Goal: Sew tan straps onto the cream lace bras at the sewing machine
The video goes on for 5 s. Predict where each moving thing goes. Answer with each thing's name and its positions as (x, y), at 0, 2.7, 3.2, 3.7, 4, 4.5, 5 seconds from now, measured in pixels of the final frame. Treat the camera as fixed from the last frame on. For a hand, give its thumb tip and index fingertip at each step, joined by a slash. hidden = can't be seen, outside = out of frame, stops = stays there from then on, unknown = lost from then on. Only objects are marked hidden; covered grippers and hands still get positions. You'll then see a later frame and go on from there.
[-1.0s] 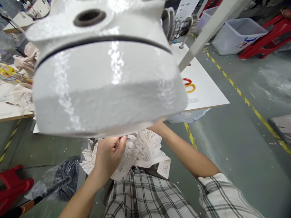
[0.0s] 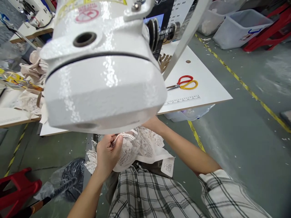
cream lace bra: (139, 147) (140, 142) (137, 144) (134, 149) (128, 157) (123, 175) (132, 193)
tan strap: hidden hidden hidden hidden (147, 162) (140, 207) (131, 163)
left hand: (120, 137)/(120, 133) (120, 137)/(120, 133) (118, 132)/(120, 129) (123, 134)/(120, 135) (120, 150)/(114, 160) (116, 165)/(113, 172) (137, 187)/(136, 194)

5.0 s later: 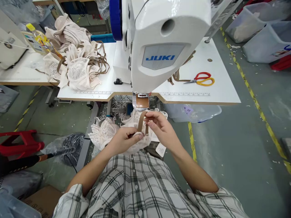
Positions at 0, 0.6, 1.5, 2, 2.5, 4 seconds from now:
cream lace bra: (139, 139) (137, 146) (157, 140) (137, 130) (135, 131) (145, 140)
left hand: (143, 136)/(140, 142) (138, 134)/(131, 139) (148, 123)/(147, 129) (133, 117)/(137, 120) (130, 119)/(133, 124) (148, 125)/(146, 128)
right hand: (149, 124)/(147, 119) (144, 134)/(144, 125) (170, 91)/(167, 93) (176, 66)/(179, 66) unknown

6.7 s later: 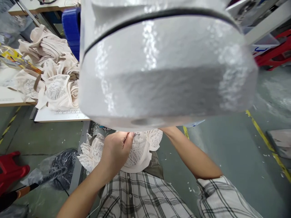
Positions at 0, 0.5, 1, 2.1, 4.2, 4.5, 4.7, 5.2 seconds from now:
cream lace bra: (136, 153) (139, 153) (141, 151) (141, 148) (148, 141) (149, 140) (149, 141) (143, 142)
left hand: (132, 132)/(135, 132) (132, 132)/(136, 129) (133, 133)/(136, 129) (126, 135)/(129, 128) (139, 139)/(139, 127) (140, 140)/(141, 127) (136, 140)/(137, 129) (130, 133)/(125, 128)

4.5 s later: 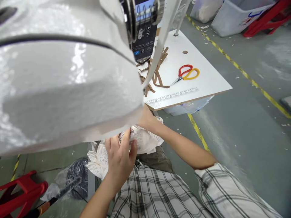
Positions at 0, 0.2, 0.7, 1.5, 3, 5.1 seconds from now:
cream lace bra: (142, 139) (141, 140) (136, 142) (130, 144) (146, 161) (163, 131)
left hand: (133, 140)/(131, 128) (130, 142)/(127, 131) (124, 136)/(119, 131) (115, 140)/(111, 135) (141, 174)/(142, 183) (160, 145)/(160, 125)

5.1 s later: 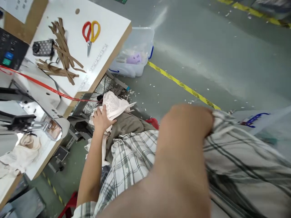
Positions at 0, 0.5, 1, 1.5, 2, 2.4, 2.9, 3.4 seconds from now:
cream lace bra: (115, 105) (115, 109) (110, 109) (105, 122) (105, 115) (105, 115) hidden hidden
cream lace bra: (92, 158) (92, 158) (92, 158) (92, 158) (95, 164) (107, 154) (101, 130) (100, 136)
tan strap: hidden hidden hidden hidden hidden hidden (62, 72) (45, 97)
left hand: (116, 118)/(104, 104) (110, 124)/(100, 113) (110, 123)/(102, 111) (98, 148)/(95, 145) (85, 176)/(93, 179) (71, 151)/(83, 143) (74, 135)/(85, 138) (71, 137)/(77, 131)

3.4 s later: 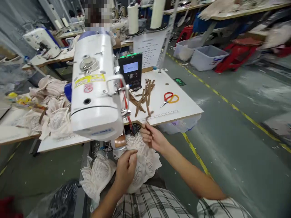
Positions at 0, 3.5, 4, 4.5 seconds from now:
cream lace bra: (142, 168) (129, 158) (130, 154) (128, 152)
left hand: (137, 155)/(140, 152) (118, 145)/(122, 142) (118, 146)/(121, 143) (113, 145)/(114, 141)
right hand: (144, 121)/(145, 129) (123, 126)/(125, 128) (122, 126)/(122, 126) (120, 126)/(119, 125)

